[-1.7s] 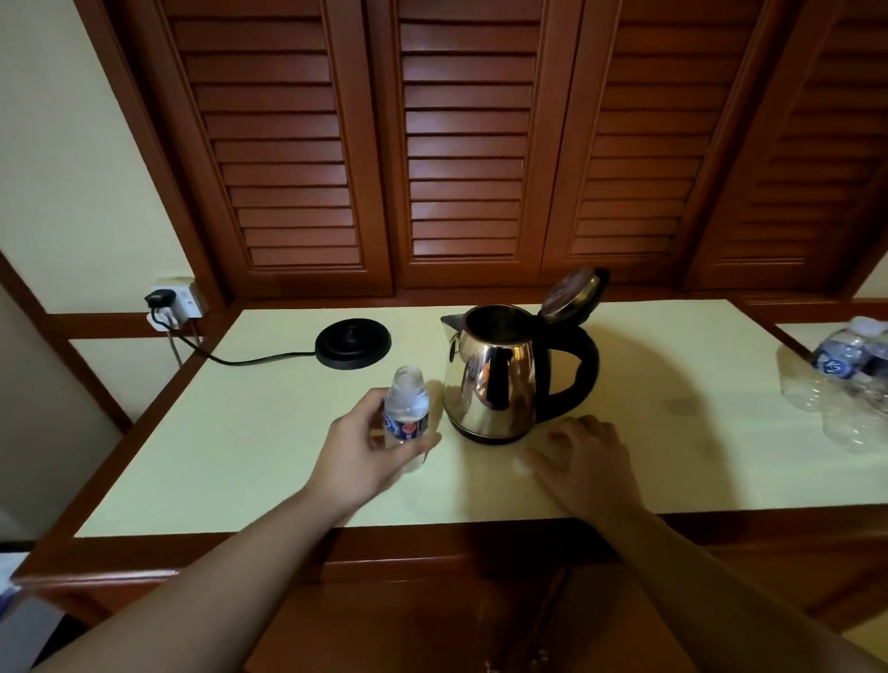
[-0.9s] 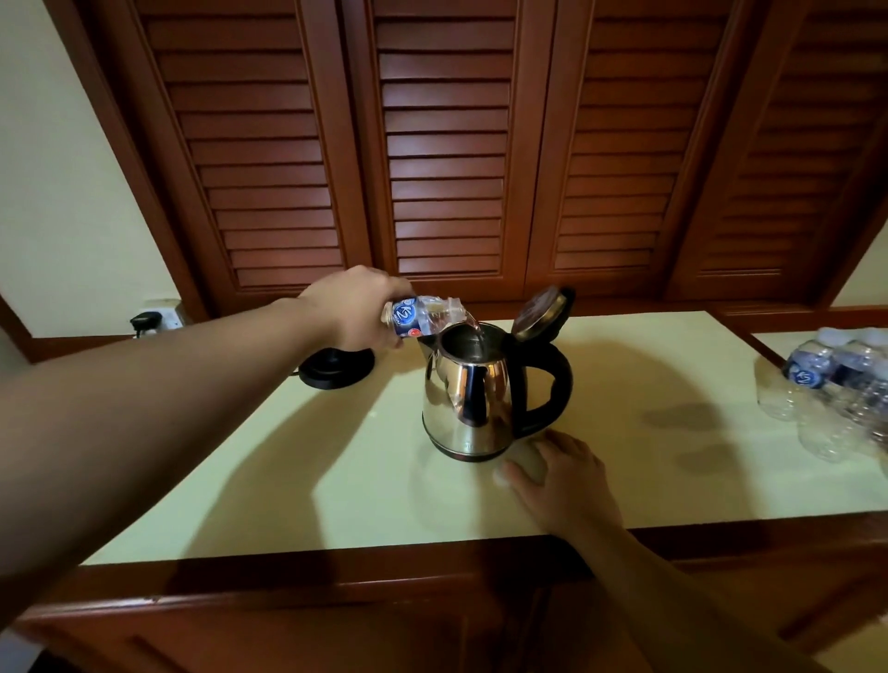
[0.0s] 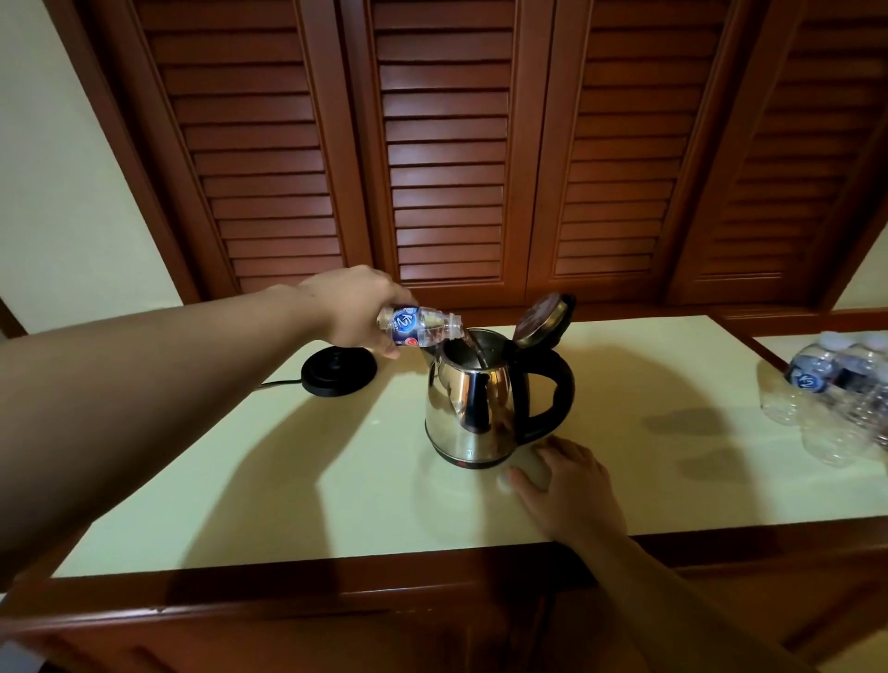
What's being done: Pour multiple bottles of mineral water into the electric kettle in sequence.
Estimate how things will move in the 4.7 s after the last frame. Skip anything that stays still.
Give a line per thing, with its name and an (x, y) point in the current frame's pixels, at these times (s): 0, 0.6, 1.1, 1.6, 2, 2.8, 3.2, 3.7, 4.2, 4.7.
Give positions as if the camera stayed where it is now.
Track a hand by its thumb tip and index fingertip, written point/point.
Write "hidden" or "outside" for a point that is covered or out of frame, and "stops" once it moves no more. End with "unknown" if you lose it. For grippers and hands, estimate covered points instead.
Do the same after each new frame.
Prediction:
small clear water bottle with blue label: (407, 326) (408, 323) (409, 325) (418, 326) (425, 317) (423, 350) (447, 409) (482, 427) (550, 435) (692, 437)
white plastic bottle cap: (505, 482) (505, 482) (505, 482) (505, 482) (505, 482) (517, 450) (517, 394) (551, 417) (622, 418) (761, 410)
left hand: (399, 354)/(412, 317) (401, 346)/(415, 310) (401, 348)/(416, 312) (408, 347)/(425, 303) (412, 338)/(419, 294) (422, 379)/(414, 341) (448, 438)/(446, 393) (489, 454)/(487, 408) (560, 466)/(555, 419) (684, 487)/(668, 416)
right hand: (512, 472)/(531, 451) (513, 471)/(531, 451) (513, 470)/(533, 451) (514, 470)/(534, 450) (514, 470)/(533, 453) (508, 457)/(512, 450) (517, 406)/(507, 383) (555, 417)/(548, 425) (626, 420)/(620, 415) (755, 405)/(766, 423)

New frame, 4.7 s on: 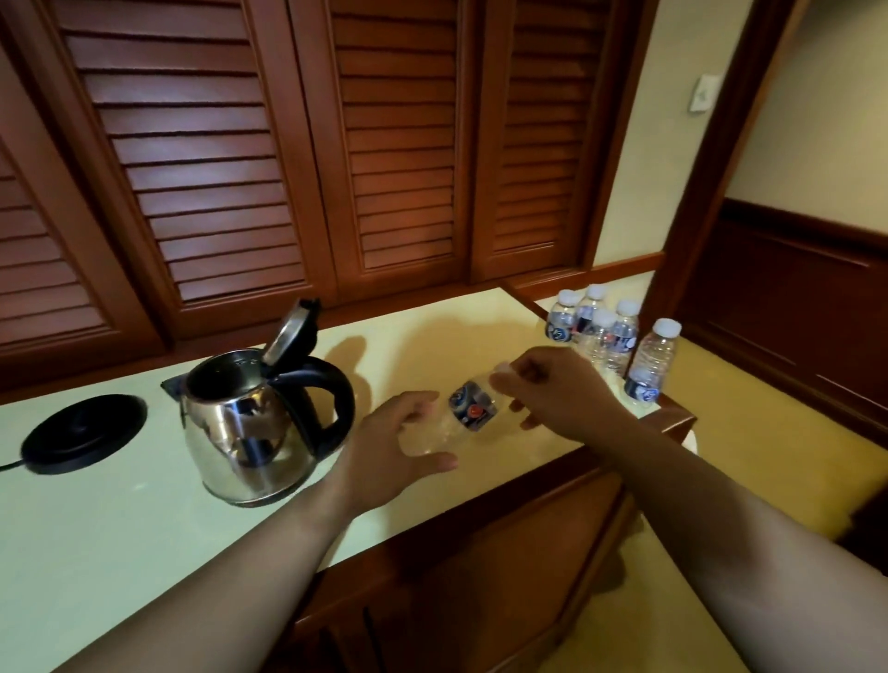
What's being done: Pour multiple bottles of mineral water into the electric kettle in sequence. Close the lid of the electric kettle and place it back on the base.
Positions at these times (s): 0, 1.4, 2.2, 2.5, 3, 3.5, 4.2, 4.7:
small clear water bottle with blue label: (466, 409) (626, 377) (626, 377) (626, 377) (626, 377) hidden hidden hidden
white plastic bottle cap: (504, 373) (636, 339) (636, 339) (636, 339) (636, 339) hidden hidden hidden
steel electric kettle with black hinged lid: (247, 430) (247, 430) (247, 430) (238, 428) (239, 425) (257, 420) (105, 381) (26, 377)
left hand: (456, 461)/(440, 397) (421, 466)/(415, 422) (239, 462)/(210, 437) (240, 460)/(212, 437) (250, 456)/(200, 425) (261, 474)/(222, 405) (108, 429)/(63, 369) (22, 411)/outside
right hand: (494, 371)/(508, 384) (555, 387)/(574, 358) (265, 352)/(303, 324) (195, 375)/(238, 333) (214, 374)/(230, 345) (292, 447)/(330, 371) (137, 395)/(189, 318) (38, 387)/(110, 318)

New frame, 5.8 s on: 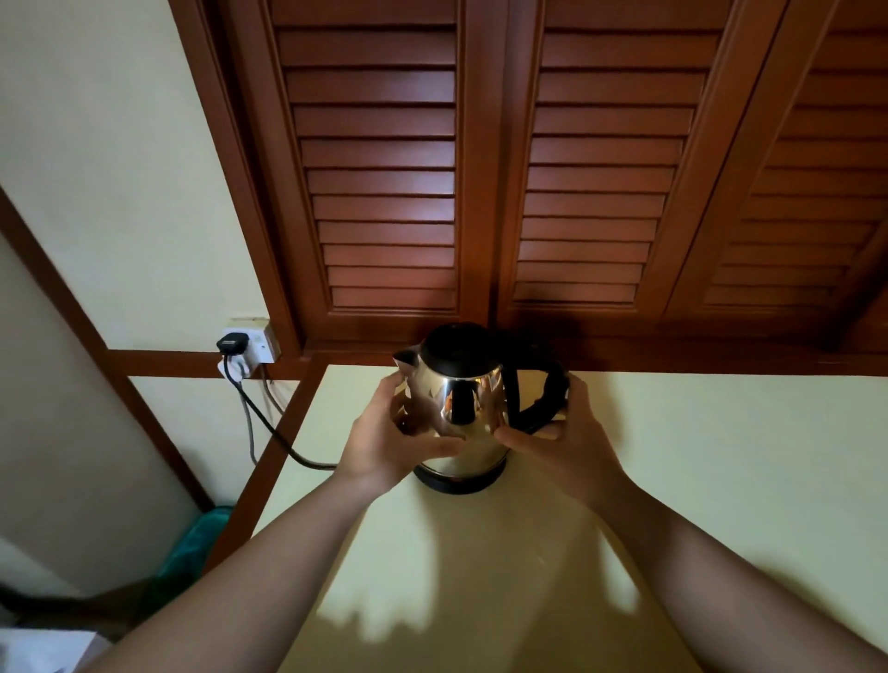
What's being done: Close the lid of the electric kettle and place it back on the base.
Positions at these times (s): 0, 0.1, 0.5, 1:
steel electric kettle with black hinged lid: (461, 405) (456, 417) (446, 433) (446, 433)
left hand: (463, 452)/(426, 379) (456, 466)/(418, 387) (446, 487)/(406, 397) (443, 489)/(403, 401)
right hand: (498, 437)/(542, 377) (497, 450)/(540, 391) (502, 443)/(532, 367) (499, 440)/(527, 366)

